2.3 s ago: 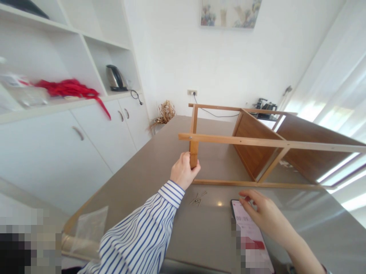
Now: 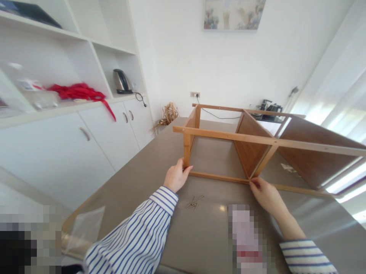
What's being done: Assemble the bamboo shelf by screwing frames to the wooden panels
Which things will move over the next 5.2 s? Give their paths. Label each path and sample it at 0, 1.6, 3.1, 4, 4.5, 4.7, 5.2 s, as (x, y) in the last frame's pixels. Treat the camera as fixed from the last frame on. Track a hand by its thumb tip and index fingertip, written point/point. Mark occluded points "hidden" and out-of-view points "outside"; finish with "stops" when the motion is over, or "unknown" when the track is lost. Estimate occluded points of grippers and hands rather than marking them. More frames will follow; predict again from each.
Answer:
bamboo shelf frame with panels: (259, 148) (196, 159) stops
left hand: (191, 167)/(187, 161) outside outside outside outside outside outside
right hand: (252, 185)/(251, 184) outside outside unknown

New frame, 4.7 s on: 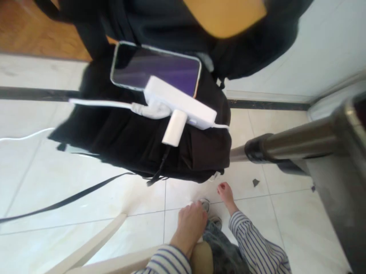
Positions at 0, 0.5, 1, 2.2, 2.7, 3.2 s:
left hand: (202, 212)/(200, 211) (214, 207)/(212, 206) unknown
right hand: (216, 186)/(217, 183) (258, 239)/(247, 238) unknown

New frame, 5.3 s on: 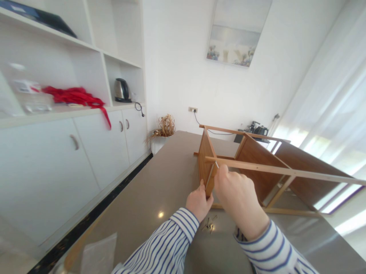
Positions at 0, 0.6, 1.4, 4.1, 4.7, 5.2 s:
right hand: (223, 175)/(222, 179) (218, 170)/(217, 175) (215, 167)/(214, 168) (220, 179)/(215, 167) (219, 177)/(214, 164) (223, 182)/(216, 165)

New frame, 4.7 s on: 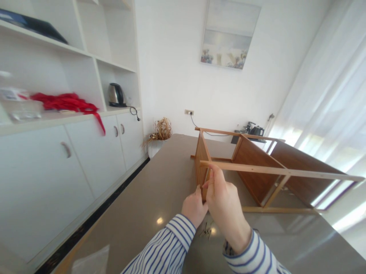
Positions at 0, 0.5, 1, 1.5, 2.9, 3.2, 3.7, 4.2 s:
silver Allen key: hidden hidden (214, 176) hidden (224, 233) stops
right hand: (215, 180)/(209, 168) (218, 186)/(211, 168) (212, 189)/(206, 180) (226, 231)/(222, 235) (207, 206)/(207, 207) (207, 205)/(209, 208) (207, 204)/(210, 208) (210, 205)/(211, 207)

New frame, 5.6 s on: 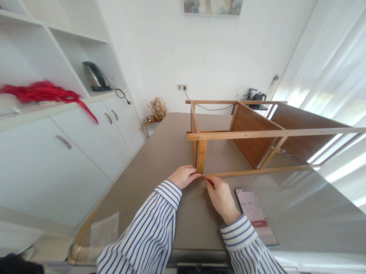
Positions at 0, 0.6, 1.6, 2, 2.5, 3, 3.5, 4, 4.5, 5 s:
bamboo shelf frame with panels: (260, 136) (269, 134) (266, 135) (269, 132) (269, 131) (268, 127) stops
small brass screw: (205, 178) hidden (213, 169) (220, 164) stops
left hand: (201, 175)/(196, 179) (205, 168)/(199, 176) (206, 160)/(200, 168) (207, 156)/(205, 164) (205, 175)/(207, 163) (204, 172)/(206, 167) (202, 173)/(204, 168) (201, 173)/(202, 167) (202, 173)/(203, 165) (200, 172)/(202, 163)
right hand: (209, 182)/(204, 180) (207, 184)/(203, 182) (220, 169)/(218, 169) (226, 167)/(223, 167) stops

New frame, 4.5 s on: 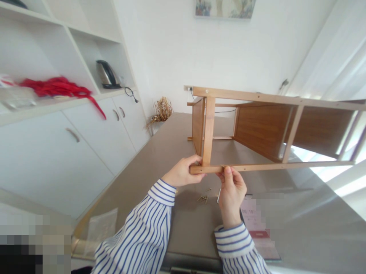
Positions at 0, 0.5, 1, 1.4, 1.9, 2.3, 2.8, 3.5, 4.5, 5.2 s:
small brass screw: (223, 167) (224, 168) (224, 169) (224, 169) (225, 169) (226, 168) (225, 168) (223, 167) (200, 173) (201, 171)
left hand: (203, 176)/(204, 167) (201, 175)/(203, 165) (201, 174)/(203, 164) (203, 173)/(206, 164) (202, 173)/(206, 164) (204, 178)/(205, 165) (201, 173)/(204, 167) (199, 163)/(203, 165) stops
right hand: (228, 170)/(227, 170) (228, 170)/(227, 170) (228, 171)/(227, 171) (229, 172)/(229, 172) (230, 172)/(229, 172) (230, 172)/(229, 172) (230, 171)/(228, 171) (228, 170)/(226, 169) (205, 181)/(201, 176) (204, 175)/(203, 174)

